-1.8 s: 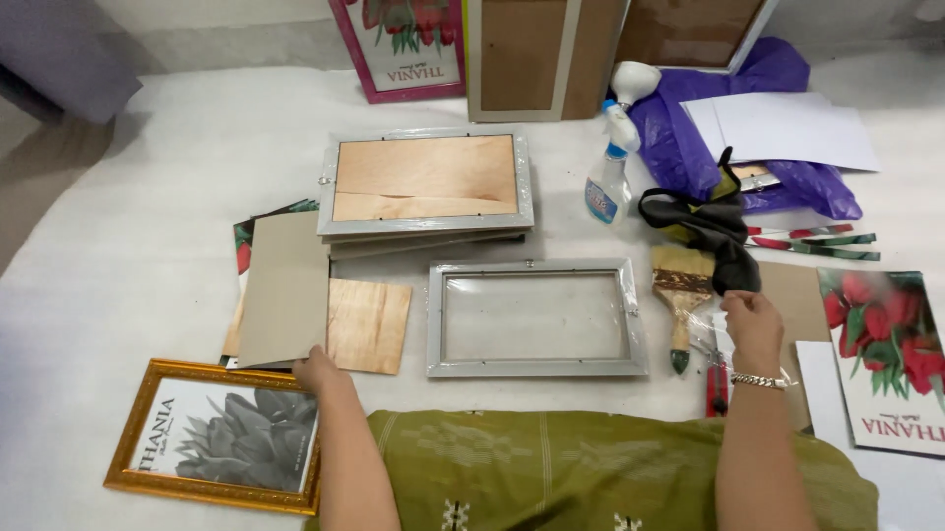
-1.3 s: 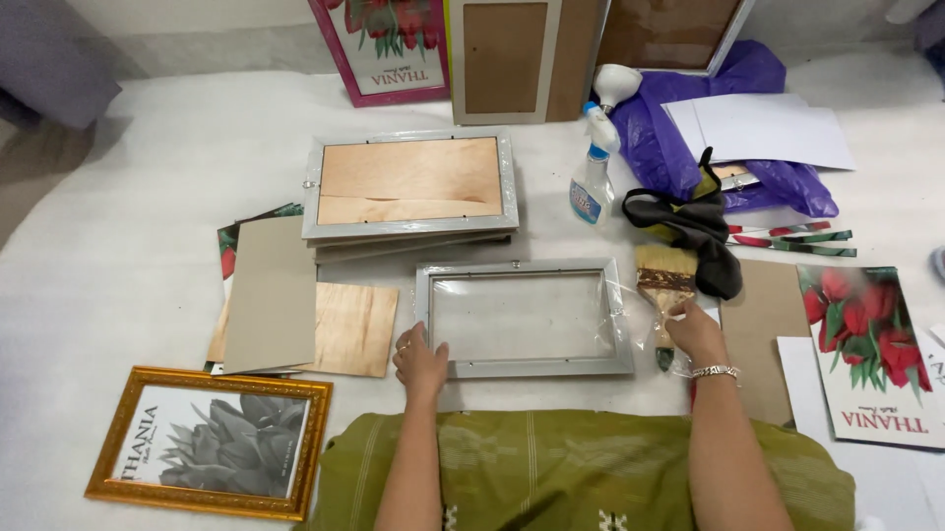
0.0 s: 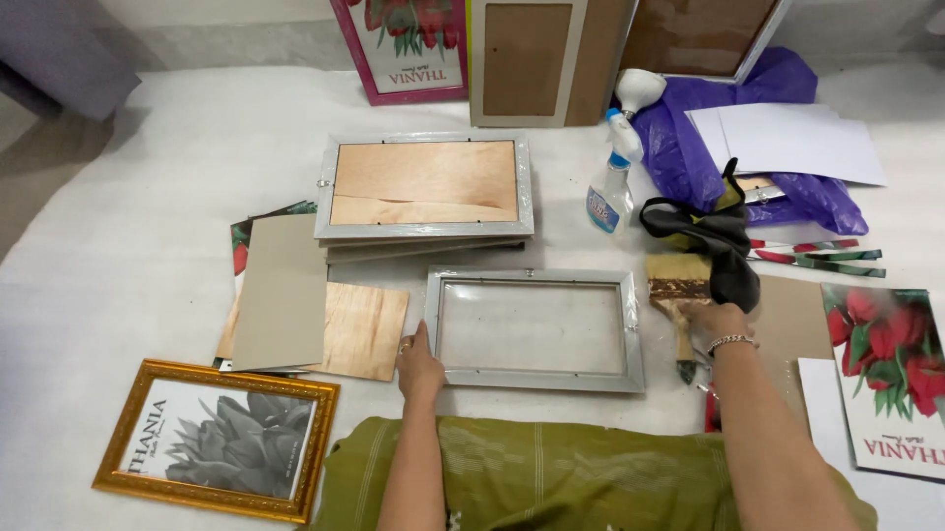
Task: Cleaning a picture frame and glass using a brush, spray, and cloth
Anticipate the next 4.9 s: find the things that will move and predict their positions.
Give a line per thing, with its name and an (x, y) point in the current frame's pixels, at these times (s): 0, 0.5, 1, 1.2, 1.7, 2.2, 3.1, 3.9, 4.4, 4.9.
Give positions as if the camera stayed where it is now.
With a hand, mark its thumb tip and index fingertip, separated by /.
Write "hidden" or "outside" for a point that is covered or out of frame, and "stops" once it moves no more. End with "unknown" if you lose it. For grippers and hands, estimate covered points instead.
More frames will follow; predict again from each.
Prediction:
wide wooden paintbrush with green tip: (679, 299) (679, 292) (646, 273) (550, 369) (540, 334) (660, 290) (608, 307) (566, 340) (530, 297) (497, 260)
left hand: (431, 361)/(421, 326) (429, 359)/(421, 324) (472, 340)/(449, 307) (539, 360)/(526, 342) (508, 337)/(506, 341) (452, 333)/(445, 328) (426, 338)/(418, 339) (423, 335)/(419, 335) stops
right hand: (679, 304)/(717, 321) (633, 300)/(675, 295) (656, 282)/(672, 270) (565, 380)/(552, 352) (572, 319)/(573, 314) (663, 296)/(668, 287) (615, 297)/(628, 300) (577, 322)/(568, 311) (534, 293)/(532, 281) (499, 270)/(497, 258)

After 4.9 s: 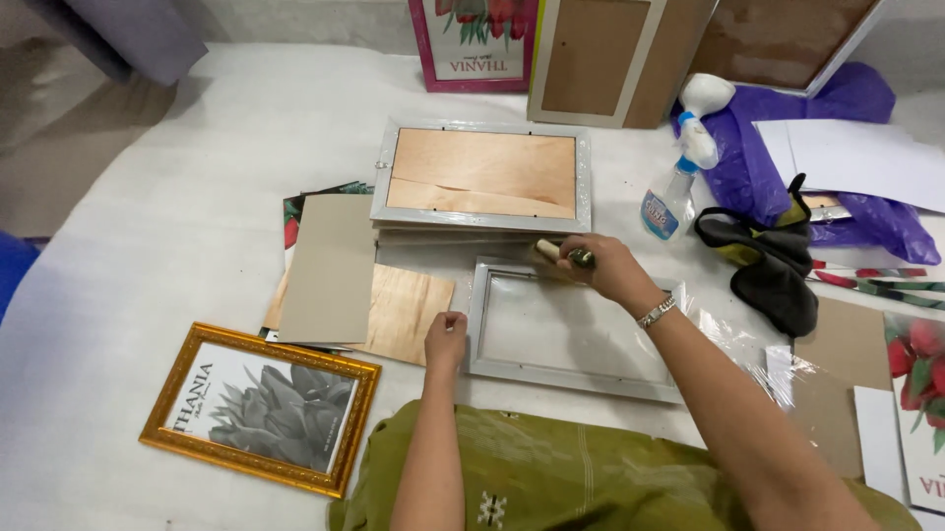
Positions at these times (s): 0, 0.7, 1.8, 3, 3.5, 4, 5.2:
wide wooden paintbrush with green tip: (558, 258) (522, 278) (692, 364) (500, 282) (480, 284) (680, 296) (674, 300)
left hand: (464, 320)/(462, 319) (458, 315)/(456, 313) (454, 317)/(453, 315) (398, 312)/(397, 311) (406, 313)/(407, 312) (403, 313)/(410, 314) (412, 310)/(411, 310)
right hand: (559, 268)/(559, 256) (529, 272)/(536, 274) (680, 348)/(679, 342) (509, 273)/(513, 273) (496, 311)/(491, 297) (706, 313)/(703, 300) (674, 279)/(688, 281)

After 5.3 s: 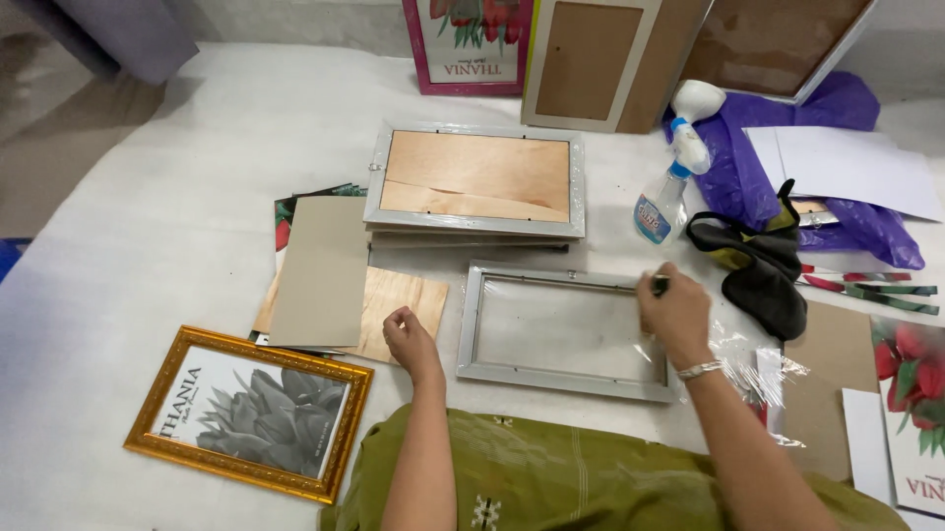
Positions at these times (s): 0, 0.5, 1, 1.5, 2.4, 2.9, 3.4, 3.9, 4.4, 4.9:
wide wooden paintbrush with green tip: (650, 307) (550, 292) (487, 321) (571, 334) (499, 349) (510, 298) (586, 291) (659, 328) (616, 274) (538, 267)
right hand: (644, 278)/(658, 286) (563, 277)/(565, 281) (493, 307)/(501, 309) (565, 330)/(578, 327) (509, 311)/(514, 319) (519, 282)/(523, 284) (609, 307)/(604, 293) (676, 316)/(670, 307) (625, 286)/(626, 276) (543, 281)/(543, 274)

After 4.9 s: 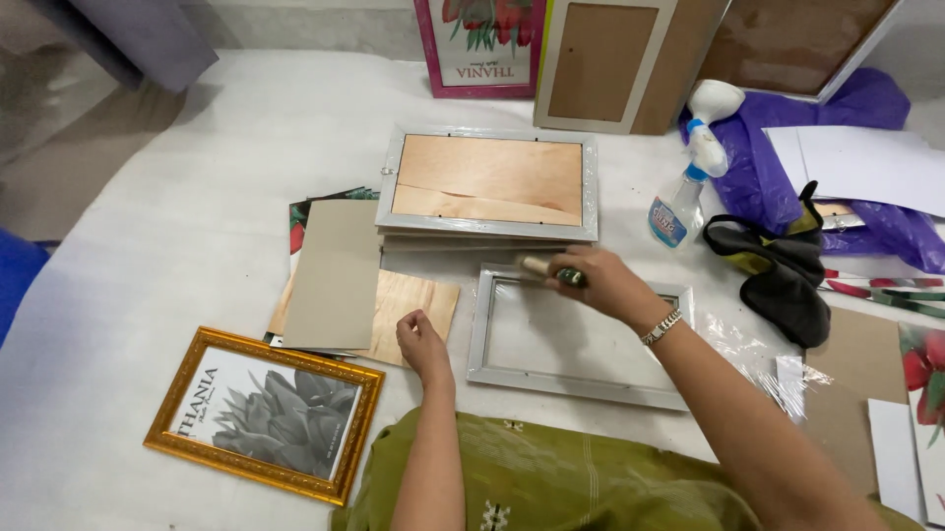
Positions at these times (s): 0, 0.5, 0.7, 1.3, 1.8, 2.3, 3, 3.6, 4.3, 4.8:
wide wooden paintbrush with green tip: (546, 270) (503, 340) (516, 265) (569, 283) (668, 315) (514, 323) (532, 333) (503, 359) (610, 270) (636, 331)
right hand: (550, 284)/(551, 277) (488, 327)/(509, 325) (516, 278)/(521, 269) (561, 288)/(574, 282) (658, 310)/(672, 312) (531, 311)/(536, 309) (536, 316)/(544, 319) (513, 326)/(519, 330) (613, 294)/(615, 283) (650, 332)/(642, 311)

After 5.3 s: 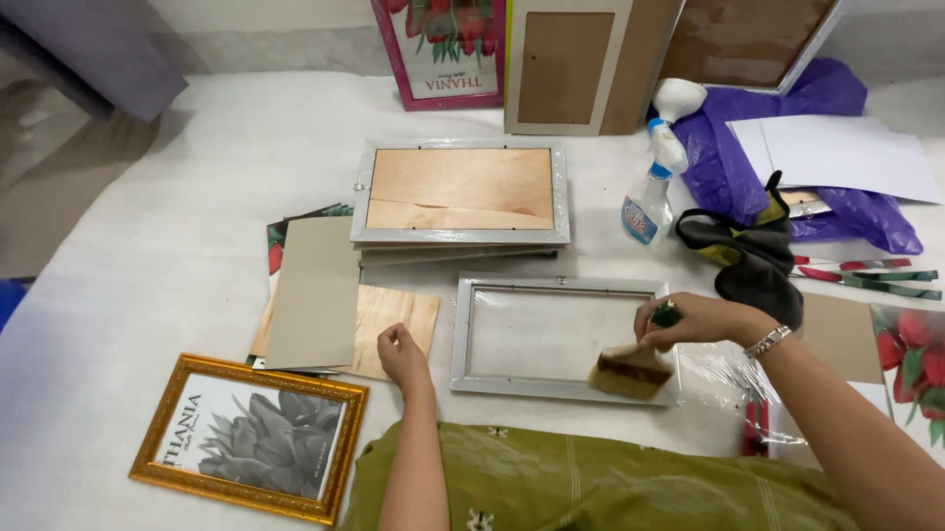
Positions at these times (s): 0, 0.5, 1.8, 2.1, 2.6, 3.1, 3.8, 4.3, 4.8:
wide wooden paintbrush with green tip: (636, 366) (644, 299) (498, 384) (651, 347) (450, 348) (613, 281) (637, 338) (654, 292) (607, 267)
left hand: (404, 328)/(403, 327) (405, 328)/(405, 327) (405, 327)/(406, 325) (407, 327)/(407, 326) (404, 328)/(404, 328) (406, 328)/(407, 327) (410, 329)/(411, 328) (464, 369)/(450, 335) (458, 371)/(446, 334)
right hand: (644, 349)/(639, 342) (655, 297)/(652, 281) (504, 350)/(510, 359) (640, 337)/(649, 334) (471, 328)/(473, 329) (611, 282)/(619, 280) (648, 316)/(645, 312) (663, 287)/(661, 272) (615, 279)/(616, 269)

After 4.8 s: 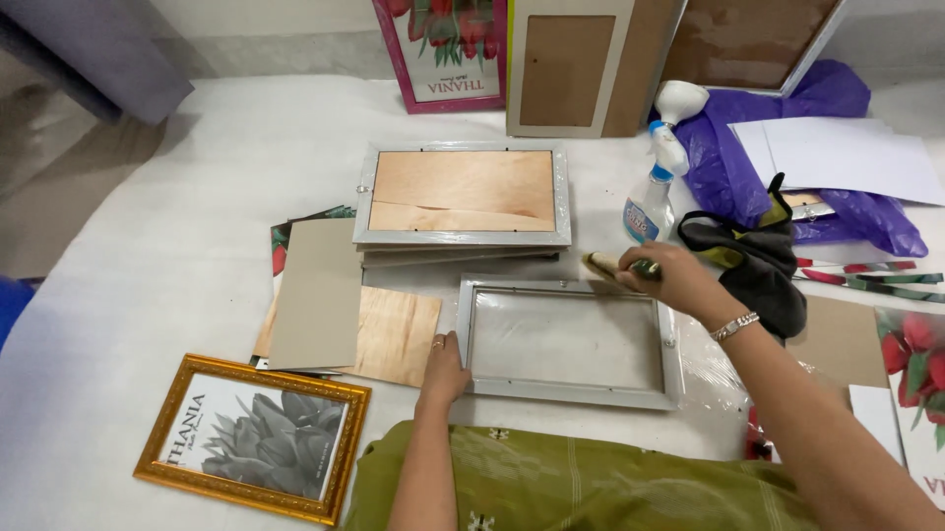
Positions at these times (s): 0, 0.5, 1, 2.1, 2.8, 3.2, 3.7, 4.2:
wide wooden paintbrush with green tip: (613, 270) (521, 293) (492, 362) (659, 306) (673, 305) (489, 292) (616, 331) (598, 339)
left hand: (463, 374)/(451, 337) (469, 367)/(447, 335) (431, 334)/(415, 324) (430, 337)/(421, 326) (452, 346)/(446, 349) (455, 342)/(450, 358) (432, 335)/(434, 334) (422, 335)/(426, 334)
right hand: (621, 282)/(622, 272) (521, 302)/(524, 293) (477, 348)/(494, 344) (669, 305)/(671, 291) (657, 292)/(679, 292) (478, 286)/(488, 285) (611, 328)/(625, 323) (592, 326)/(600, 330)

